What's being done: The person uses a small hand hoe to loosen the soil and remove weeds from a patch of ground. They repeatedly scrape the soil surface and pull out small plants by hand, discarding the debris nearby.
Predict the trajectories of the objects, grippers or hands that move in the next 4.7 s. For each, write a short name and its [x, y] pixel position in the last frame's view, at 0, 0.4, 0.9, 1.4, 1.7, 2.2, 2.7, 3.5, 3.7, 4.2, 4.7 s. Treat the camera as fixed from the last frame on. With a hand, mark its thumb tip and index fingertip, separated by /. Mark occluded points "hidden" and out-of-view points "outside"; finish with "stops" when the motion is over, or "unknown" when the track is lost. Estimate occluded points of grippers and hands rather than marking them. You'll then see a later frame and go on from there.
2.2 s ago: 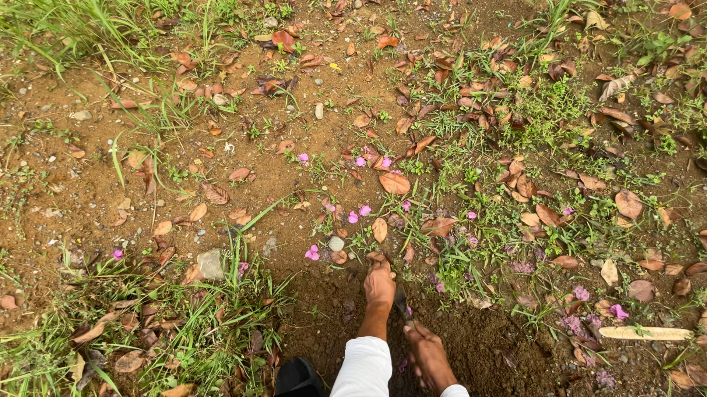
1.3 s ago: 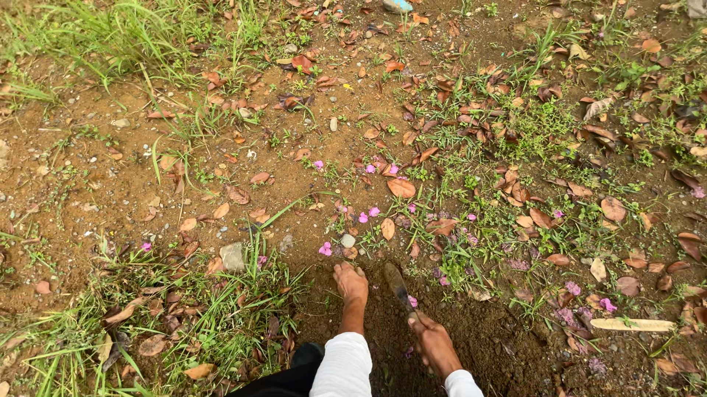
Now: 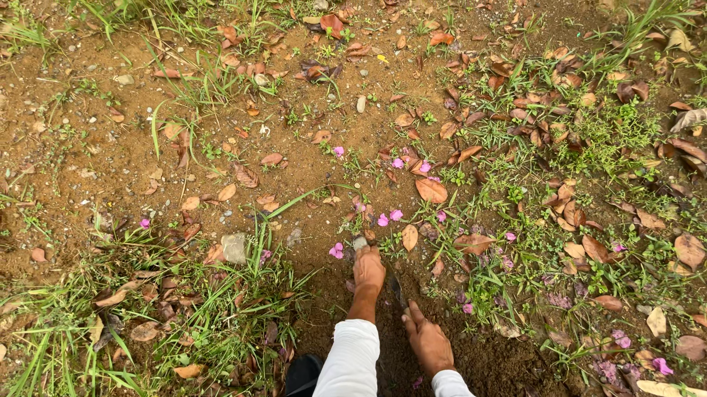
small metal-bladed hand hoe: [401, 300] [384, 312] [418, 326] [409, 316] [423, 296] [409, 296] [398, 295] [431, 299] [436, 308] [432, 301] [417, 285]
left hand: [372, 259]/[374, 246] [349, 271]/[349, 269] [381, 272]/[379, 267] [392, 267]/[395, 258] [376, 254]/[376, 253] [386, 259]/[397, 242] [386, 256]/[385, 250] [394, 277]/[382, 264] [386, 281]/[376, 262] [409, 266]/[403, 251] [393, 254]/[391, 232]
right hand: [406, 317]/[413, 302] [393, 342]/[396, 316] [431, 342]/[428, 337] [415, 337]/[420, 331] [432, 316]/[439, 306] [416, 313]/[422, 308] [400, 304]/[407, 297] [436, 317]/[441, 303] [448, 333]/[450, 325] [447, 334]/[449, 312] [428, 305]/[426, 296]

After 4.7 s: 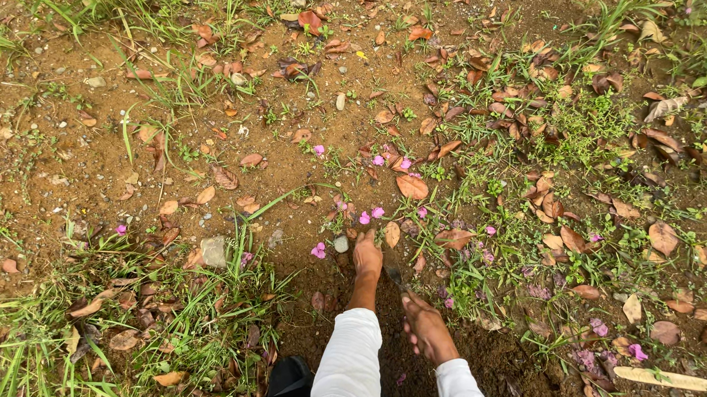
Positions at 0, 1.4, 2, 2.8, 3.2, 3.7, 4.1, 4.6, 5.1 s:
small metal-bladed hand hoe: [398, 281] [438, 321] [423, 325] [431, 331] [453, 325] [454, 338] [446, 331] [497, 329] [494, 368]
left hand: [375, 250]/[372, 229] [400, 284]/[386, 270] [396, 290]/[398, 277] [404, 284]/[405, 273] [419, 278]/[408, 264] [411, 279]/[395, 272] [423, 296]/[412, 279] [425, 288]/[415, 272] [427, 327]/[431, 314]
right hand: [408, 300]/[407, 291] [446, 364]/[444, 350] [432, 351]/[432, 342] [437, 360]/[444, 338] [465, 349]/[467, 328] [483, 369]/[480, 357] [462, 360]/[464, 348] [521, 366]/[518, 349] outside/[511, 385]

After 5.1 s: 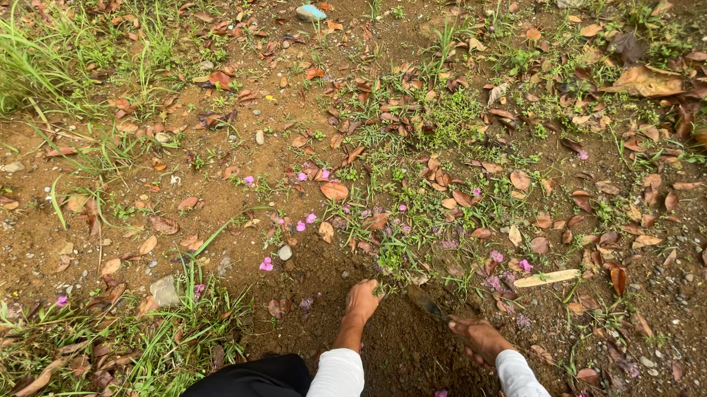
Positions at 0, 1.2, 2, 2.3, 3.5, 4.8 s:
small metal-bladed hand hoe: [433, 310] [437, 297] [414, 308] [409, 306] [434, 306] [399, 307]
left hand: [377, 299]/[378, 288] [379, 285]/[392, 273] [384, 287]/[395, 277] [390, 284]/[393, 278] [377, 279]/[379, 276] [371, 275]/[373, 266]
right hand: [453, 325]/[450, 319] [460, 312]/[457, 311] [431, 321]/[428, 321] [422, 319]/[422, 317] [447, 317]/[447, 310] [412, 318]/[412, 318]

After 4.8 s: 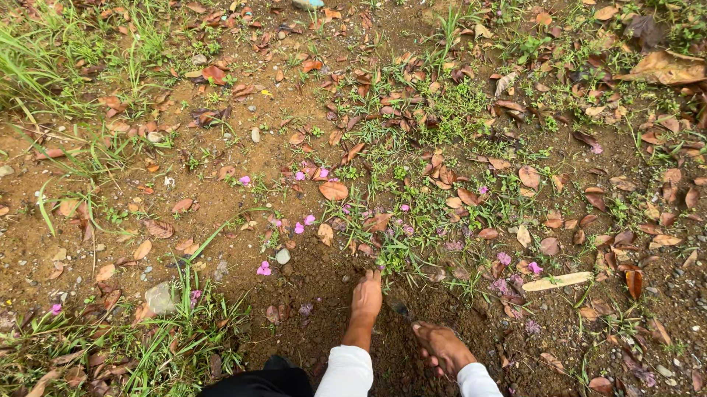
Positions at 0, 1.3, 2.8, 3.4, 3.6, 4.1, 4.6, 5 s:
small metal-bladed hand hoe: [403, 313] [404, 310] [418, 315] [407, 314] [409, 313] [412, 313] [421, 318] [435, 298]
left hand: [374, 279]/[376, 270] [384, 280]/[386, 262] [375, 287]/[367, 281] [397, 287]/[394, 272] [389, 286]/[399, 269] [396, 284]/[402, 270] [382, 274]/[375, 258] [373, 273]/[364, 277]
right hand: [416, 326]/[417, 325] [418, 327]/[414, 323] [430, 341]/[434, 334] [408, 333]/[415, 328] [410, 333]/[419, 326] [418, 337]/[425, 322] [428, 338]/[433, 325] [441, 327]/[448, 313]

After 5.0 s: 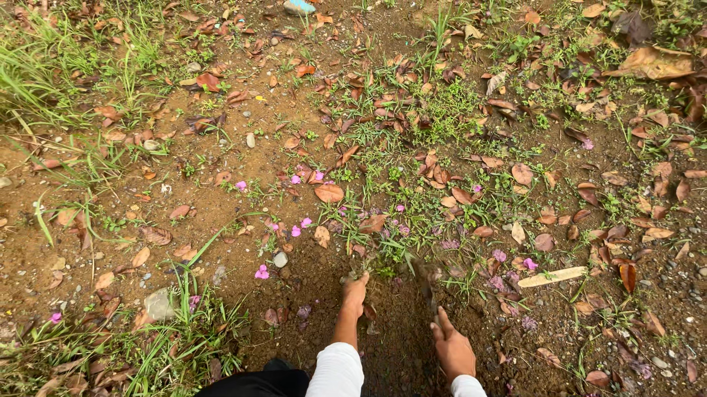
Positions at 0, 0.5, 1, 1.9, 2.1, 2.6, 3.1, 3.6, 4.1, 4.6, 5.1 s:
small metal-bladed hand hoe: [429, 296] [419, 301] [408, 286] [411, 286] [408, 284] [409, 286] [408, 288] [411, 289] [431, 299] [421, 300] [426, 305]
small green weed clump: hidden hidden hidden hidden hidden hidden hidden hidden hidden [396, 266] [369, 284]
left hand: [368, 272]/[358, 276] [373, 285]/[382, 258] [383, 266]/[382, 263] [382, 275]/[376, 272] [378, 273]/[371, 262] [377, 264]/[371, 259] [392, 269]/[386, 260] [387, 279]/[390, 274] [406, 275]/[408, 268] [397, 278]/[398, 274] [374, 292]/[368, 280]
right hand: [435, 324]/[442, 310] [438, 311]/[445, 326] [417, 308]/[419, 295] [430, 311]/[423, 292] [425, 307]/[421, 288] [427, 311]/[421, 292] [427, 304]/[423, 295] [428, 309]/[419, 291] [451, 310]/[452, 320] [446, 313]/[449, 325] [444, 318]/[447, 326]

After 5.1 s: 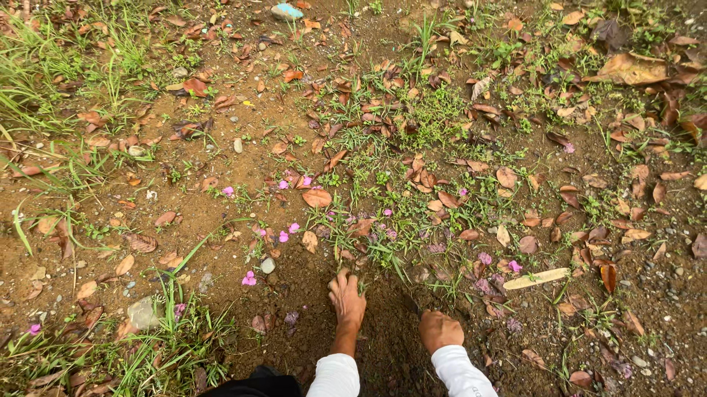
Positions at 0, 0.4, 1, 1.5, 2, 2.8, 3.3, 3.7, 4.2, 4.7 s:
small metal-bladed hand hoe: [414, 304] [417, 306] [466, 332] [460, 345] [467, 341] [469, 320] [481, 317] [461, 335] [456, 334] [445, 333]
small green weed clump: [358, 285] [349, 286] [420, 315] [418, 334] [418, 334] hidden hidden hidden hidden hidden
left hand: [363, 293]/[357, 281] [365, 311]/[366, 291] [425, 334]/[414, 304] [415, 308]/[408, 295] [427, 306]/[426, 301] [438, 312]/[439, 306] [436, 312]/[434, 304] [426, 327]/[423, 325] [410, 313]/[410, 310] [446, 303]/[459, 286]
right hand: [432, 317]/[435, 325] [430, 317]/[435, 327] [473, 367]/[477, 347] [462, 368]/[468, 359] [466, 369]/[475, 362] [477, 340]/[481, 338] [504, 334]/[501, 346] [484, 353]/[481, 353] [467, 357]/[461, 353] [441, 353]/[448, 348]

